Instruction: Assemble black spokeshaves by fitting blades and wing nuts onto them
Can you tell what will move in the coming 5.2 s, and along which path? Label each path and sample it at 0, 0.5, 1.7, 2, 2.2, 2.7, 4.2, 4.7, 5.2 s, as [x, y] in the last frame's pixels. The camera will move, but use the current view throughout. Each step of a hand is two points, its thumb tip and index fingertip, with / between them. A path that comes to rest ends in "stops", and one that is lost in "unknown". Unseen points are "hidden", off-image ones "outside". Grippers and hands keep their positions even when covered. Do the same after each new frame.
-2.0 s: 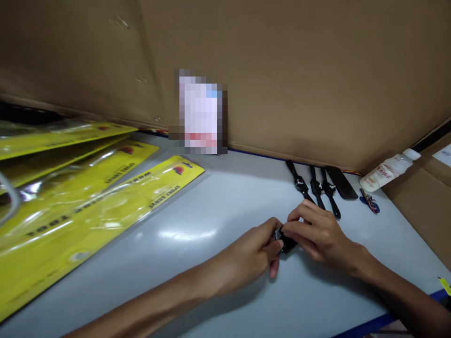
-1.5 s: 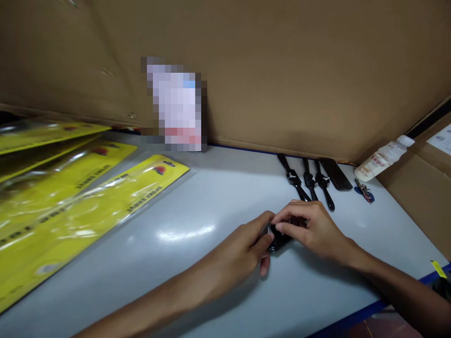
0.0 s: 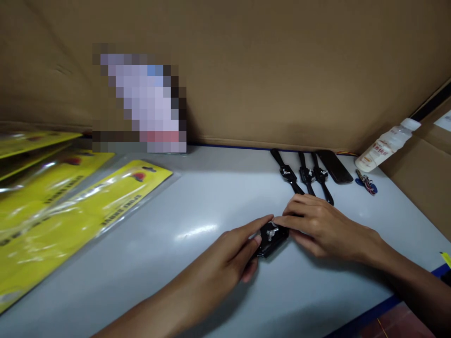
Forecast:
left hand: [268, 236]/[276, 218] [271, 237]/[286, 229] [270, 241]/[279, 251] [271, 239]/[285, 234] [270, 240]/[284, 229] [270, 239]/[281, 226] [271, 242]/[282, 234] [270, 243]/[283, 237] [270, 241]/[282, 244]
right hand: [289, 230]/[275, 229] [274, 240]/[267, 238] [276, 226]/[281, 240] [279, 217]/[275, 227] [275, 222]/[269, 233] [276, 222]/[266, 230] unknown

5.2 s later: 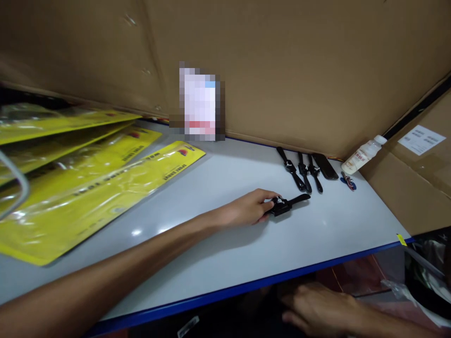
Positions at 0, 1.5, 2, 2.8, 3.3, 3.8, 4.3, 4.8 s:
right hand: outside/[282, 337] [282, 207]/[284, 213] [285, 202]/[284, 205] [286, 203]/[284, 208] [285, 207]/[281, 211] [284, 207]/[274, 205] [285, 204]/[278, 204] [286, 205]/[280, 205]

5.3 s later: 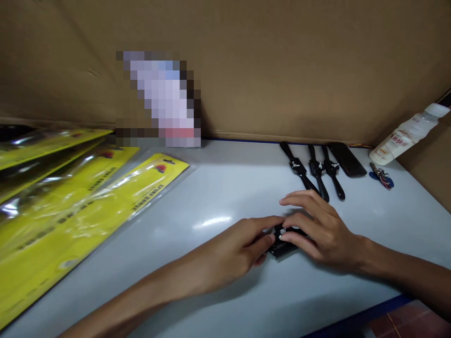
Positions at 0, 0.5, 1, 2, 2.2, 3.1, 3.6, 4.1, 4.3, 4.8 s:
black spokeshave: [281, 241] [280, 242] [267, 194] [262, 176] [283, 173] stops
black spokeshave: [331, 167] [331, 167] [332, 168] [348, 152] [331, 144] [285, 211] [274, 199] [283, 204] [281, 213] [274, 216]
silver wing screw: hidden hidden hidden [343, 147] [332, 140] [282, 206] [275, 204] [286, 212] [284, 211] [277, 214]
black cap plate: hidden hidden hidden hidden hidden [285, 209] [285, 211] [285, 213] [284, 213] [276, 218]
silver wing screw: [282, 231] [273, 207] [265, 188] [258, 171] [282, 172] stops
left hand: [281, 237]/[295, 238] [284, 238]/[294, 235] [276, 219]/[266, 184] [252, 201]/[252, 172] [265, 206]/[266, 163] [279, 212]/[266, 233] [264, 210]/[263, 216] [267, 230]/[275, 226] [274, 220]/[277, 234] [272, 218]/[265, 244]
right hand: [283, 232]/[285, 229] [283, 231]/[284, 230] [331, 180]/[343, 188] [343, 160]/[357, 161] [344, 160]/[345, 166] [325, 162]/[324, 172] [272, 204]/[274, 227] [279, 219]/[293, 231] [288, 217]/[295, 227] [289, 223]/[278, 212]

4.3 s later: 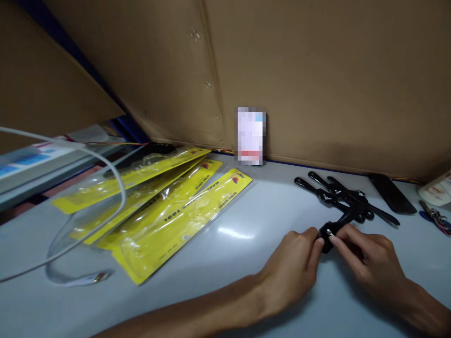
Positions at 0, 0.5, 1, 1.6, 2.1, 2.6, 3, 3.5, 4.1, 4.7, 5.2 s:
black spokeshave: [330, 234] [325, 235] [322, 234] [324, 235] [325, 235] [324, 235] [324, 235] [325, 242] [325, 229] [315, 215] [315, 217]
silver wing screw: [329, 233] [323, 236] [321, 232] [320, 234] [320, 236] [321, 234] [321, 236] [325, 245] hidden hidden hidden
black cap plate: [329, 236] [321, 240] [319, 238] [318, 239] [318, 239] [318, 239] [319, 239] [319, 245] [319, 228] [310, 213] [310, 214]
left hand: [320, 240]/[320, 254] [319, 237]/[312, 260] [317, 234]/[312, 259] [321, 235]/[311, 259] [323, 236]/[312, 259] [322, 237]/[312, 258] [321, 237]/[313, 259] [318, 248]/[308, 265] [313, 232]/[302, 248] [313, 218]/[297, 231] [310, 218]/[297, 236]
right hand: [334, 239]/[339, 251] [334, 245]/[325, 233] [335, 245]/[322, 229] [338, 243]/[321, 237] [340, 239]/[321, 230] [338, 246]/[316, 239] [335, 237]/[322, 226] [332, 246]/[323, 246] [336, 248]/[331, 252] [332, 251]/[313, 239] [332, 251]/[315, 244]

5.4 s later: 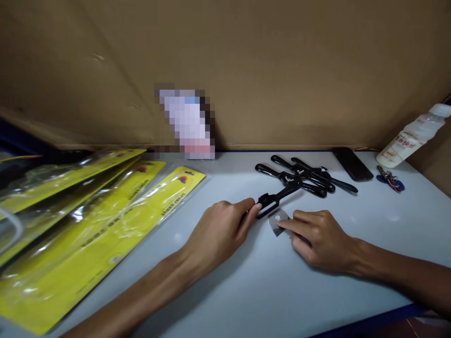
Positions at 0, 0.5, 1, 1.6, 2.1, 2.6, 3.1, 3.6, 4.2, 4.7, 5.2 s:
black spokeshave: [290, 179] [290, 179] [297, 180] [275, 201] [275, 194] [291, 212] [295, 217] [290, 218] [278, 208] stops
black spokeshave: [268, 206] [259, 193] [234, 178] [242, 171] stops
black cap plate: [266, 200] [281, 211] [281, 211] [281, 211] [281, 211] [281, 211] [281, 211] [281, 211] hidden hidden hidden
silver wing screw: hidden hidden hidden hidden [279, 202] [286, 216] [294, 232] [296, 224] [286, 211] stops
left hand: [260, 207]/[247, 225] [251, 195]/[241, 214] [230, 185]/[225, 191] [248, 187]/[252, 178] [263, 204]/[251, 222] [273, 232]/[277, 236] [278, 238]/[283, 238] [280, 233]/[283, 240] [276, 216]/[271, 237] stops
right hand: [295, 232]/[278, 229] [302, 205]/[292, 205] [311, 190]/[309, 188] [300, 203]/[294, 203] [314, 174]/[314, 180] [290, 219]/[301, 239] [290, 228]/[300, 242] [293, 227]/[306, 242] [300, 217]/[285, 224] [300, 214]/[280, 210] [301, 212]/[281, 209]

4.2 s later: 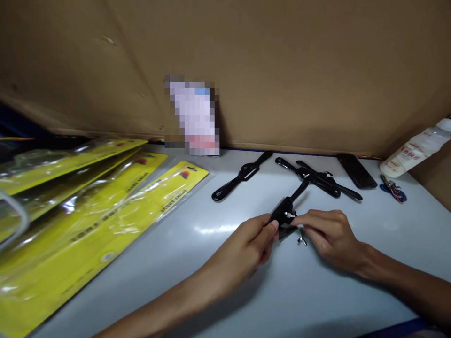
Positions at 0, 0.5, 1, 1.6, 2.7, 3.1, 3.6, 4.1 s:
black spokeshave: [283, 212] [280, 211] [282, 212] [282, 213] [284, 216] [284, 219] stops
silver wing screw: [290, 215] [289, 215] [290, 217] [290, 217] hidden hidden [293, 222] [294, 225]
left hand: [282, 220]/[275, 242] [281, 220]/[275, 240] [282, 221]/[274, 242] [283, 222]/[274, 243] [285, 223]/[274, 243] [285, 225]/[273, 243] [288, 228]/[276, 247] [287, 231]/[275, 248]
right hand: [305, 223]/[289, 228] [305, 219]/[285, 214] [306, 218]/[286, 213] [307, 223]/[288, 226] [307, 224]/[285, 221] [302, 228]/[285, 231] [297, 224]/[291, 226] [296, 229]/[289, 229]

